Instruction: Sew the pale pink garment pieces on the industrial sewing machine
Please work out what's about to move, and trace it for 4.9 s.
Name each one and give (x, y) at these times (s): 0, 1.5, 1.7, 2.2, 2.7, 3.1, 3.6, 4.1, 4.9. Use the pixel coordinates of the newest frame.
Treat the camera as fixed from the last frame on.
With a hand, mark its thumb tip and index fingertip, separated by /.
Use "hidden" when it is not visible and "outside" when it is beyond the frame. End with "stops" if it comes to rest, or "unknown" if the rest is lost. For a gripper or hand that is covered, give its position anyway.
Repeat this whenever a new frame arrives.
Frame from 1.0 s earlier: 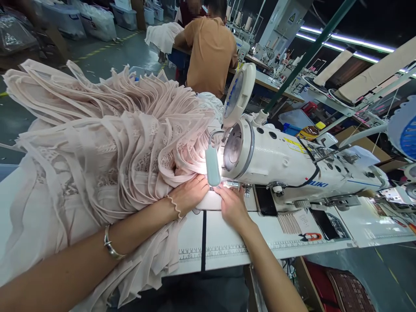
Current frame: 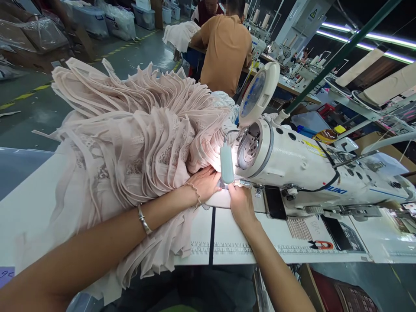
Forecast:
pale pink garment piece: (214, 166) (214, 167) (214, 167) (209, 159) hidden hidden hidden hidden hidden
pale pink garment piece: hidden hidden hidden hidden hidden (172, 214) (197, 205) (202, 203) (214, 192)
left hand: (220, 186)/(218, 179) (217, 180)/(218, 181) (217, 180)/(218, 181) (210, 171)/(215, 164) (215, 187)/(215, 188) (165, 197)/(165, 190) (185, 237)/(187, 231) (187, 226)/(175, 234) (210, 191)/(206, 194)
right hand: (236, 189)/(225, 190) (235, 195)/(224, 181) (234, 194)/(224, 181) (231, 189)/(224, 181) (229, 190)/(224, 187) (181, 209)/(186, 189) (218, 201)/(220, 193) (217, 190)/(214, 190) (224, 201)/(219, 201)

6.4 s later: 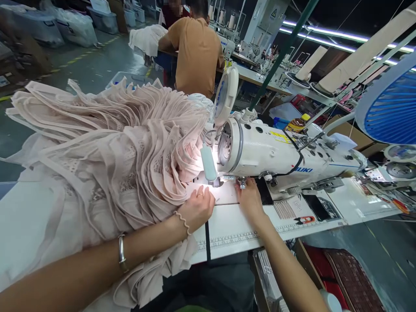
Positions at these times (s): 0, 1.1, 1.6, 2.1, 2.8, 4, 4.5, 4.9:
pale pink garment piece: (200, 187) (205, 194) (203, 187) (208, 188) (210, 192) (215, 192) (214, 191) (209, 188)
left hand: (205, 200)/(210, 192) (202, 189)/(208, 184) (208, 200)/(214, 194) (209, 199)/(214, 191) (205, 196)/(205, 201) (210, 194)/(214, 188) (209, 192)/(211, 190) (202, 189)/(202, 195)
right hand: (238, 184)/(236, 181) (217, 187)/(217, 188) (219, 190)/(217, 193) (217, 197)/(215, 188) (218, 193)/(211, 186) (223, 189)/(212, 182) (222, 189)/(212, 182) (227, 190)/(213, 186)

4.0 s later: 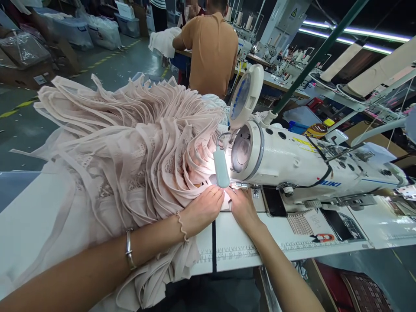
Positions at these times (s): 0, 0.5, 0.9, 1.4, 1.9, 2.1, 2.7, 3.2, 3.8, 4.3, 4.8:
pale pink garment piece: (224, 198) (224, 197) (219, 192) (218, 191) (220, 194) (220, 194) (219, 193) (219, 194) (219, 193) (216, 189) (214, 181)
left hand: (219, 200)/(224, 193) (218, 197)/(221, 195) (212, 193)/(211, 200) (217, 192)/(214, 195) (215, 197)/(219, 196) (217, 197)/(214, 201) (217, 194)/(214, 198) (210, 197)/(218, 196) (213, 196)/(218, 195) (214, 192)/(212, 196) (213, 192)/(209, 200)
right hand: (233, 195)/(222, 186) (231, 194)/(221, 187) (237, 196)/(222, 190) (235, 197)/(221, 192) (226, 198)/(224, 201) (226, 196)/(223, 202) (232, 199)/(222, 197) (234, 199)/(220, 200) (234, 200)/(221, 198) (234, 198)/(221, 192) (235, 198)/(221, 187)

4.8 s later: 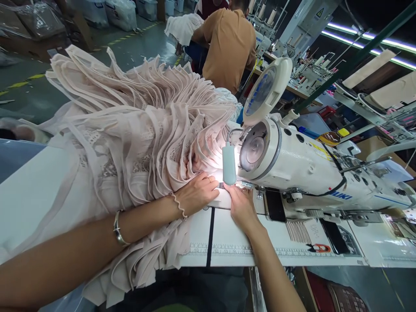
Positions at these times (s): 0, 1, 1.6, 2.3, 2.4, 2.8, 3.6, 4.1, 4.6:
pale pink garment piece: (217, 177) (213, 164) (213, 170) (222, 195) (223, 195) (222, 196) (210, 177) (215, 189) (223, 195)
left hand: (216, 188)/(210, 195) (217, 176)/(217, 180) (214, 183)/(210, 190) (218, 192)/(213, 200) (218, 192)/(213, 200) (216, 192)/(212, 199) (212, 189)/(213, 192) (217, 206)/(223, 199) (215, 200)/(222, 194)
right hand: (236, 197)/(223, 184) (239, 194)/(227, 194) (237, 193)/(225, 184) (233, 192)/(224, 182) (233, 192)/(224, 182) (234, 193)/(223, 182) (246, 191)/(247, 184) (239, 195)/(238, 197) (241, 198)/(235, 198)

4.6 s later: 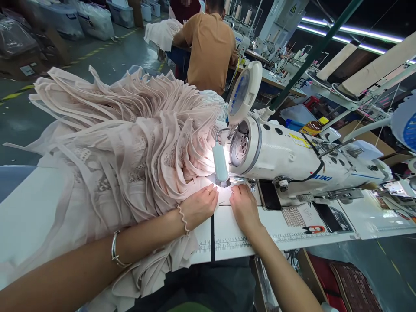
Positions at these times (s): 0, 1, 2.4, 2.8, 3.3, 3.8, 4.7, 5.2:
pale pink garment piece: (220, 192) (211, 186) (218, 192) (224, 194) (224, 193) (222, 192) (217, 185) (218, 185)
right hand: (238, 193)/(232, 193) (234, 190)/(228, 189) (222, 195)/(219, 186) (231, 189)/(220, 182) (232, 190)/(220, 182) (231, 189)/(219, 181) (233, 189)/(221, 186) (223, 190)/(220, 188)

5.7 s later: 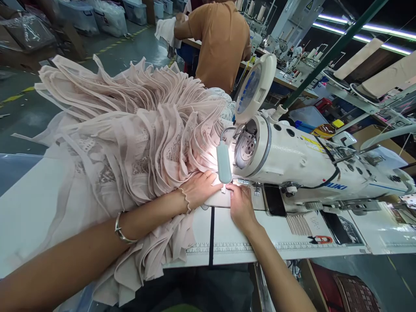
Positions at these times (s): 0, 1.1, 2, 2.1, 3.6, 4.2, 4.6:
pale pink garment piece: (220, 184) (219, 186) (220, 186) (220, 186) (211, 163) (212, 166) (214, 177)
left hand: (216, 187)/(219, 187) (216, 191)/(215, 196) (210, 189)/(218, 188) (211, 189)/(218, 186) (213, 175)/(213, 178) (214, 174)/(215, 177) (214, 187)/(211, 194)

